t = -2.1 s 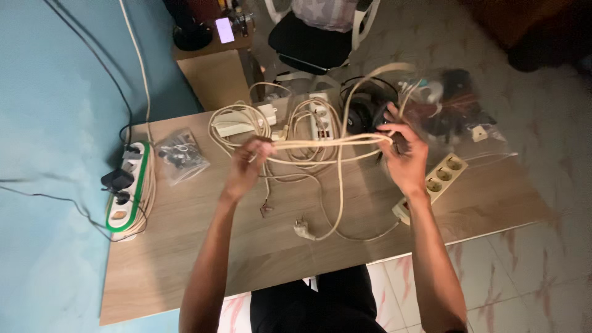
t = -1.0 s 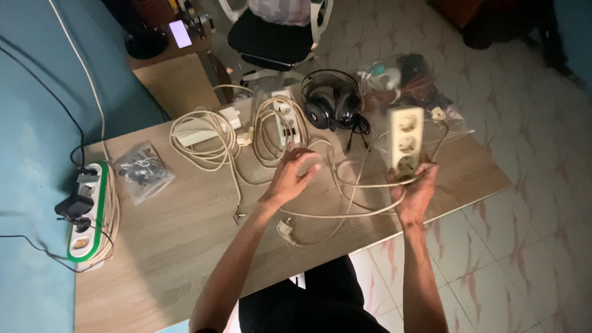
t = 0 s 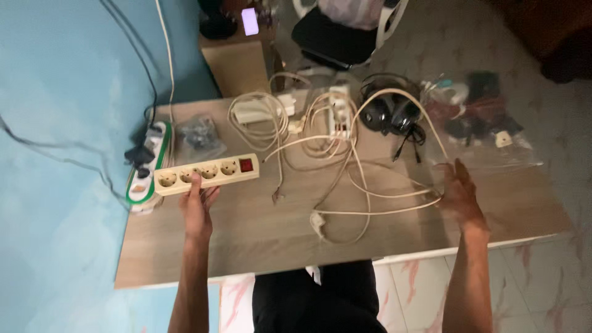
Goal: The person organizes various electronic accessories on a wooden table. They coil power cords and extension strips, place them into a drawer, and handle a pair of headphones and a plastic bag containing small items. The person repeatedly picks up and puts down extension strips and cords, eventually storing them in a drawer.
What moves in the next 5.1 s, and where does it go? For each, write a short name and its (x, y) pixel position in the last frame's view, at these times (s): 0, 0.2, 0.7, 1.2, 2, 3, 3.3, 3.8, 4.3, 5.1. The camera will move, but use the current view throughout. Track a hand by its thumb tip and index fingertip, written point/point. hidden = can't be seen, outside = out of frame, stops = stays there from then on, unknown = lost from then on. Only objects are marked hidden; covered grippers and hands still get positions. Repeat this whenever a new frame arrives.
cream four-socket power strip with red switch and cord: (207, 173) (215, 185) (226, 187) (227, 192) (231, 186) stops
left hand: (195, 177)/(202, 171) (203, 187)/(210, 185) (223, 190)/(220, 210) (343, 154)/(337, 132) (293, 127)/(300, 139) (320, 160)/(334, 130) (326, 151)/(331, 154) (219, 122)/(228, 127) (315, 150)/(321, 106) (246, 104)/(260, 114)
right hand: (426, 195)/(439, 167) (437, 200)/(430, 165) (357, 159)/(360, 144) (351, 152)/(357, 135) (376, 155)/(377, 145) (361, 158)/(352, 147) (362, 161)/(358, 155) (419, 135)/(415, 136) (402, 136)/(395, 127) (402, 154)/(398, 148)

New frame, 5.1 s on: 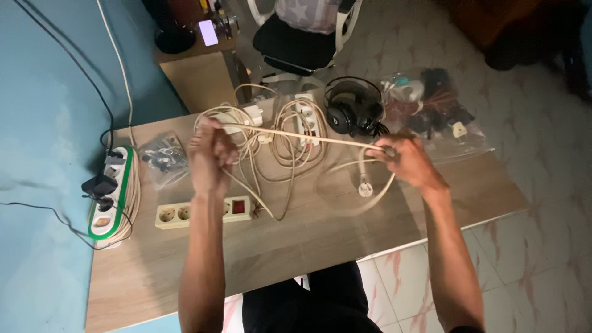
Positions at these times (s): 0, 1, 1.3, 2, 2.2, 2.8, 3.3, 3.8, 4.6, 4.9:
left hand: (206, 125)/(222, 134) (315, 179)/(314, 175) (322, 174)/(324, 172) (327, 169)/(323, 150) (322, 176)/(328, 151) (322, 176)/(320, 153) (320, 182)/(333, 162) (302, 180)/(301, 177) (287, 167)/(288, 173) (318, 178)/(320, 181)
right hand: (371, 157)/(366, 152) (330, 179)/(332, 172) (330, 172)/(330, 170) (375, 160)/(374, 129) (366, 158)/(361, 145) (381, 167)/(371, 168) (342, 185)/(339, 181) (485, 140)/(474, 138) (467, 148)/(461, 137) (346, 179)/(342, 144)

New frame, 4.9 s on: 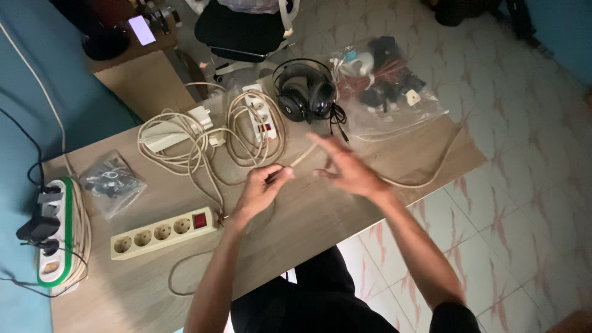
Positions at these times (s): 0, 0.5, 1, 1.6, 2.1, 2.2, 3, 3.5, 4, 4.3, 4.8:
cream four-socket power strip with red switch and cord: (164, 233) (162, 234) (164, 237) (170, 232) (161, 237) (163, 235) (161, 239) (197, 223) (227, 196) (241, 189) (211, 183)
left hand: (289, 175)/(292, 178) (289, 188)/(288, 192) (293, 192)/(297, 192) (356, 168)/(359, 165) (333, 179)/(319, 182) (328, 181)/(318, 180) (347, 177)/(338, 176) (237, 228)/(237, 200) (251, 200)/(233, 175) (253, 178)/(235, 162) (165, 173)/(172, 161)
right hand: (319, 173)/(310, 136) (421, 118)/(415, 95) (497, 95)/(498, 85) (376, 163)/(365, 173) (488, 136)/(487, 139) (529, 136)/(527, 138) (411, 140)/(403, 137) (351, 172)/(345, 159) (276, 185)/(268, 173) (270, 180)/(261, 163) (269, 187)/(260, 172)

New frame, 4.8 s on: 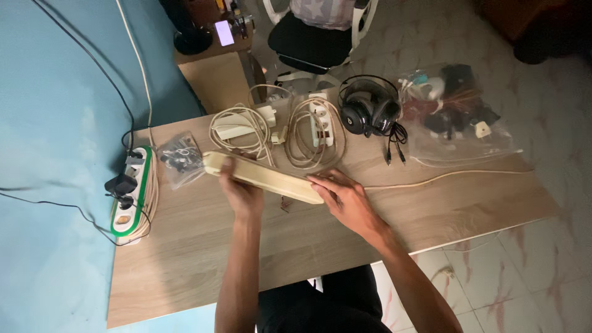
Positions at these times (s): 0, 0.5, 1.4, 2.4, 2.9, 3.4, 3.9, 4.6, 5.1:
cream four-socket power strip with red switch and cord: (265, 178) (257, 180) (285, 191) (289, 197) (277, 190) (256, 177) (247, 170) (261, 186) (289, 200)
left hand: (229, 162)/(234, 153) (211, 169)/(226, 161) (321, 207)/(304, 174) (307, 212)/(305, 191) (265, 180)/(292, 169) (215, 161)/(247, 145) (204, 160)/(230, 147) (305, 206)/(304, 176) (304, 200)/(309, 180)
right hand: (317, 190)/(310, 175) (303, 204)/(308, 166) (323, 197)/(317, 168) (335, 178)/(330, 170) (313, 177)/(308, 160) (300, 190)/(295, 176) (293, 204)/(296, 173) (303, 204)/(300, 167) (314, 205)/(315, 176)

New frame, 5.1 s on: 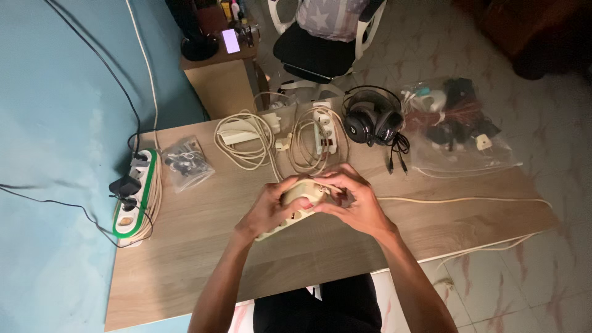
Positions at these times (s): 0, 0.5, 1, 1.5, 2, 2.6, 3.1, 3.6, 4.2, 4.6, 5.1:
cream four-socket power strip with red switch and cord: (291, 205) (289, 201) (267, 183) (263, 179) (281, 184) (299, 197) (271, 182) (248, 178) (267, 175) (273, 186) (288, 190)
left hand: (306, 205)/(310, 186) (277, 174)/(291, 167) (224, 159)/(250, 145) (208, 171)/(228, 146) (299, 199)/(285, 160) (309, 188)/(308, 172) (239, 161)/(255, 155) (200, 170)/(220, 151) (218, 173)/(205, 163) (303, 205)/(292, 172) (294, 186)/(289, 170)
right hand: (316, 210)/(317, 182) (315, 192)/(316, 168) (299, 218)/(302, 189) (306, 207)/(317, 179) (324, 195)/(322, 165) (327, 190)/(332, 161) (311, 196)/(304, 177) (296, 207)/(299, 178) (310, 191)/(321, 162) (312, 194)/(320, 160) (320, 189)/(324, 162)

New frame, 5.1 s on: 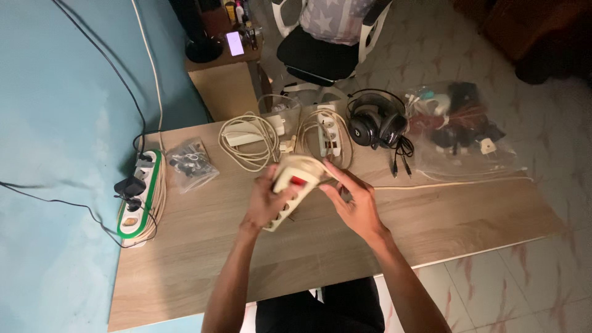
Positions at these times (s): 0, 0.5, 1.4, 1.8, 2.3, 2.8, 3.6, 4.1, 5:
cream four-socket power strip with red switch and cord: (291, 190) (270, 182) (259, 180) (278, 171) (286, 191) (283, 188) (236, 184) (245, 185) (280, 199)
left hand: (298, 186)/(293, 170) (246, 170)/(255, 159) (214, 183)/(219, 162) (251, 169)/(211, 151) (313, 206)/(308, 163) (303, 190)/(278, 149) (214, 169)/(193, 159) (212, 175)/(204, 171) (301, 207)/(283, 180)
right hand: (323, 189)/(327, 162) (305, 193)/(300, 178) (302, 200)/(315, 174) (319, 184)/(330, 158) (321, 194)/(324, 166) (325, 186)/(321, 166) (296, 213)/(290, 191) (289, 207)/(304, 180) (313, 195)/(320, 171)

